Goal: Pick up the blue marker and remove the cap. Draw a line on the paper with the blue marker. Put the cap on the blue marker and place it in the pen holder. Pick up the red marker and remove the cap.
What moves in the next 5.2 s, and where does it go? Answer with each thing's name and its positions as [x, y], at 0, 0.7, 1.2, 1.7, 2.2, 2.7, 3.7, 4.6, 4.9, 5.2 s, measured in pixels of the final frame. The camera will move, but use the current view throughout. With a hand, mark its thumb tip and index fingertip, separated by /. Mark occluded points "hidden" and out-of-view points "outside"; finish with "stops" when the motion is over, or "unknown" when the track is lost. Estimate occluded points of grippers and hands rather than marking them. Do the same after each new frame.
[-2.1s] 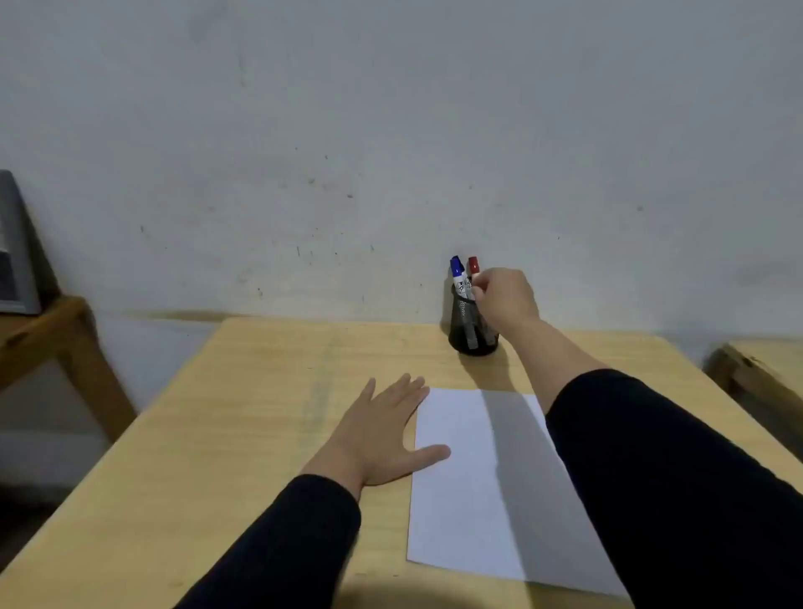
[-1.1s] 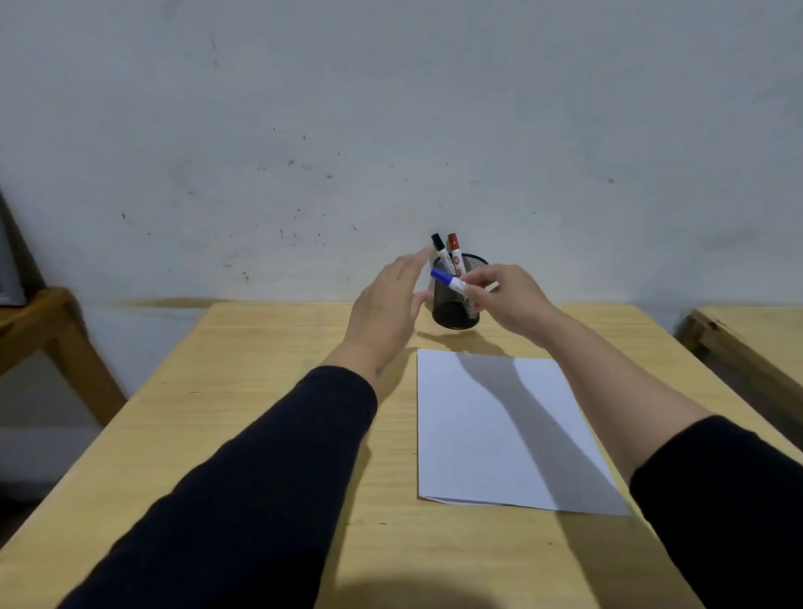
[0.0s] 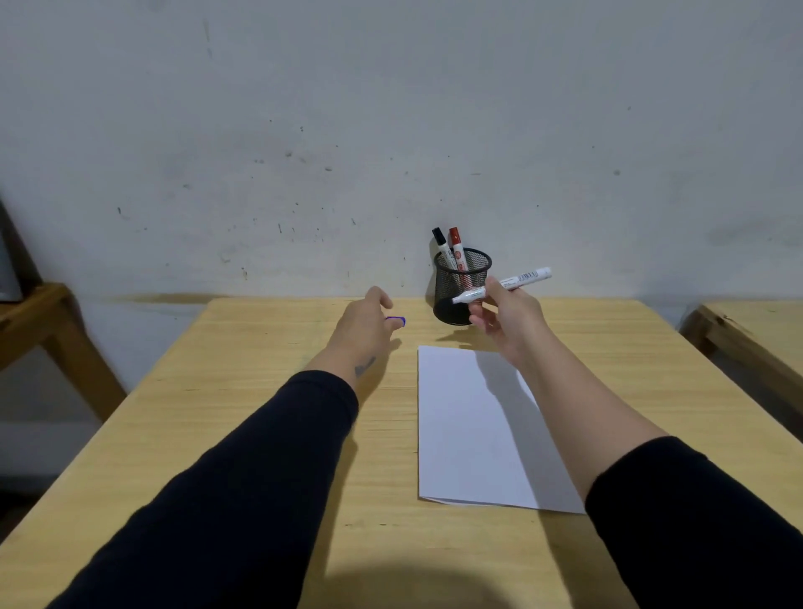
blue marker: [502, 285] [464, 307] [459, 320] [467, 315] [502, 295] [510, 259] [466, 228] [468, 253] [468, 245] [468, 245]
blue marker cap: [398, 321] [399, 345] [399, 345] [399, 345] [401, 327] [439, 270] [440, 224] [467, 228] stops
red marker: [462, 267] [462, 267] [462, 267] [462, 267] [462, 267] [462, 267] [462, 267] [462, 267] [456, 247] [469, 200]
red marker cap: [454, 236] [454, 236] [454, 236] [454, 236] [454, 236] [454, 236] [454, 236] [454, 236] [451, 235] [472, 166]
left hand: [396, 315]/[395, 314] [427, 357]/[388, 318] [423, 365]/[386, 327] [425, 366]/[387, 327] [406, 332]/[408, 328] [431, 267]/[437, 265] [443, 225]/[442, 218] [475, 283]/[448, 253] [471, 283]/[449, 251] [470, 287]/[444, 259]
right hand: [486, 279]/[480, 285] [436, 301]/[428, 300] [432, 321]/[432, 340] [440, 313]/[437, 332] [467, 303]/[468, 295] [472, 265]/[468, 262] [458, 231]/[456, 226] [468, 243]/[467, 244] [465, 255]/[463, 258] [472, 189]/[471, 185]

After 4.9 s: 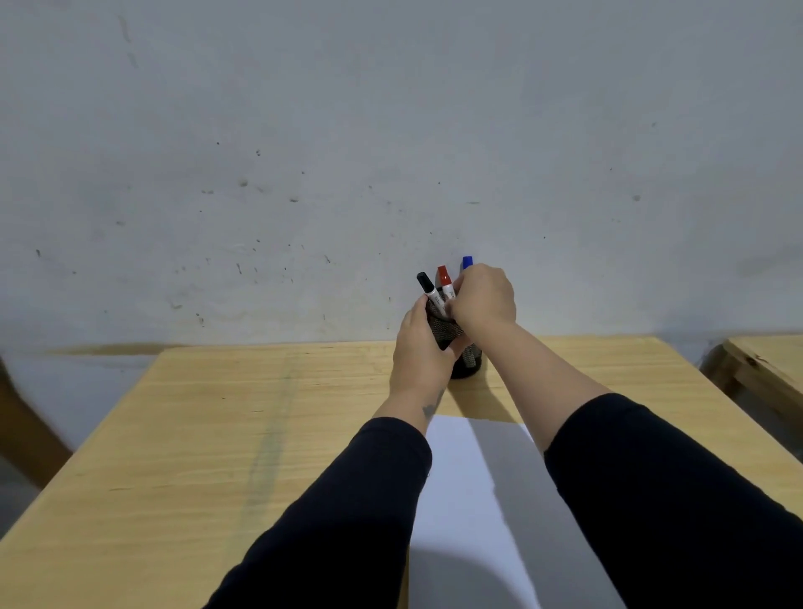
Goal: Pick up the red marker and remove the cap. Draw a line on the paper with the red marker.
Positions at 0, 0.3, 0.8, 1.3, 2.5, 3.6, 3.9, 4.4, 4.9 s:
red marker: [450, 299] [467, 252] [467, 339] [489, 368] [507, 332] [458, 404] [453, 406] [481, 396] [518, 359]
red marker cap: [443, 275] [466, 200] [438, 296] [424, 329] [394, 377] [394, 414] [394, 414] [394, 414] [404, 355]
left hand: [468, 333]/[441, 294] [467, 337]/[436, 303] [439, 304]/[441, 288] [425, 328]/[425, 317] [393, 378]/[396, 376] [416, 443]/[378, 388] [416, 443]/[379, 388] [416, 441]/[377, 384] [410, 359]/[412, 347]
right hand: [459, 298]/[457, 300] [467, 226]/[466, 220] [455, 317]/[446, 311] [457, 314]/[441, 323] [472, 323]/[468, 314] [427, 383]/[427, 421] [426, 385]/[424, 420] [451, 366]/[437, 388] [467, 343]/[471, 333]

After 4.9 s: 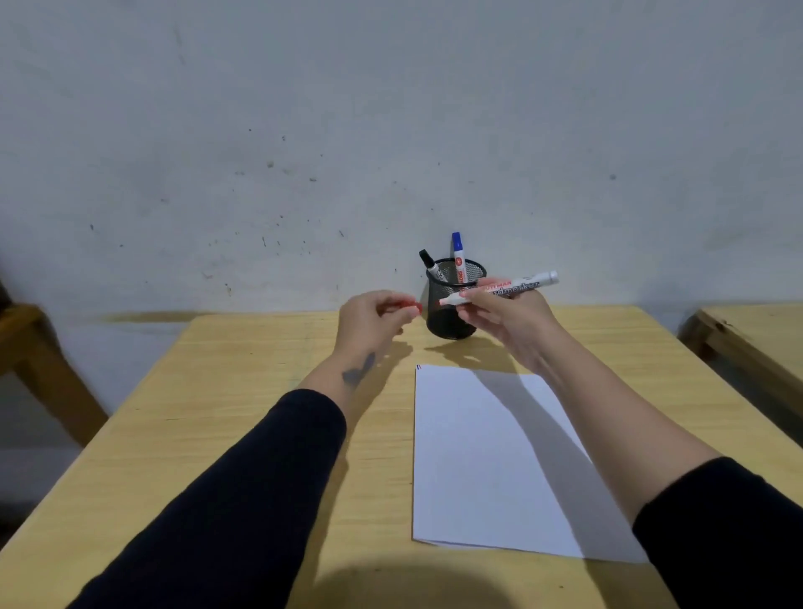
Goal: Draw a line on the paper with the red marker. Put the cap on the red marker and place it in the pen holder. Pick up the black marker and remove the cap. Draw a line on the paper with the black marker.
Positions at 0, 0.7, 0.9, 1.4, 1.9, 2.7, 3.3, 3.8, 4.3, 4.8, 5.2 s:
red marker: [501, 290] [508, 274] [503, 280] [463, 250] [463, 252] [454, 268] [446, 283] stops
red marker cap: [410, 308] [442, 278] [440, 284] [437, 242] [464, 214] [435, 249] stops
black marker: [443, 281] [443, 281] [443, 281] [443, 281] [443, 281] [438, 262] [469, 256] [469, 294] [487, 290] [498, 294] [472, 306]
black marker cap: [427, 259] [427, 259] [427, 259] [427, 259] [427, 259] [430, 242] [446, 240] [424, 284] [433, 304] [415, 332] [407, 360]
left hand: [415, 311]/[417, 301] [438, 278]/[446, 273] [437, 283]/[445, 278] [439, 242]/[442, 231] [468, 299]/[435, 272] [458, 298]/[437, 265] [435, 237]/[435, 210] [417, 278]/[421, 273] [422, 301]/[435, 300] [412, 326]/[419, 338] [397, 362]/[411, 359]
right hand: [464, 295]/[468, 289] [470, 274]/[466, 267] [466, 279]/[462, 274] [455, 252]/[450, 244] [462, 230]/[463, 229] [436, 254]/[437, 254] [462, 251]/[456, 248] [458, 286]/[445, 305] [464, 280]/[456, 288] [479, 287]/[468, 293] [453, 302]/[452, 310]

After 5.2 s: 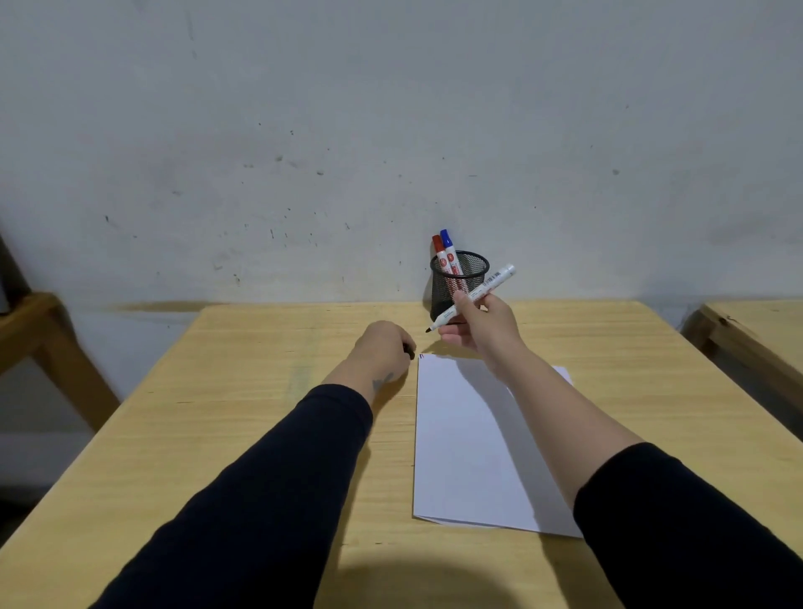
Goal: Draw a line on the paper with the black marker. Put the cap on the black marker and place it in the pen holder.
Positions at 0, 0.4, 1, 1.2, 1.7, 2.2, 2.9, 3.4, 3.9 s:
black marker: [473, 296] [473, 318] [462, 322] [460, 322] [478, 303] [497, 258] [479, 255] [480, 230] [464, 263]
black marker cap: [409, 350] [397, 364] [397, 364] [397, 364] [395, 359] [428, 270] [424, 276] [466, 192] [463, 230]
left hand: [400, 352]/[413, 350] [425, 371]/[391, 331] [426, 372]/[393, 334] [426, 370]/[393, 332] [402, 361]/[402, 355] [428, 274]/[433, 267] [423, 275]/[433, 275] [457, 237]/[435, 210] [472, 290]/[446, 256]
right hand: [455, 294]/[454, 302] [438, 320]/[435, 323] [431, 334]/[435, 358] [432, 337]/[437, 359] [446, 306]/[448, 305] [465, 267]/[469, 257] [444, 267]/[540, 212] [473, 202]/[474, 204] [463, 243]/[467, 250]

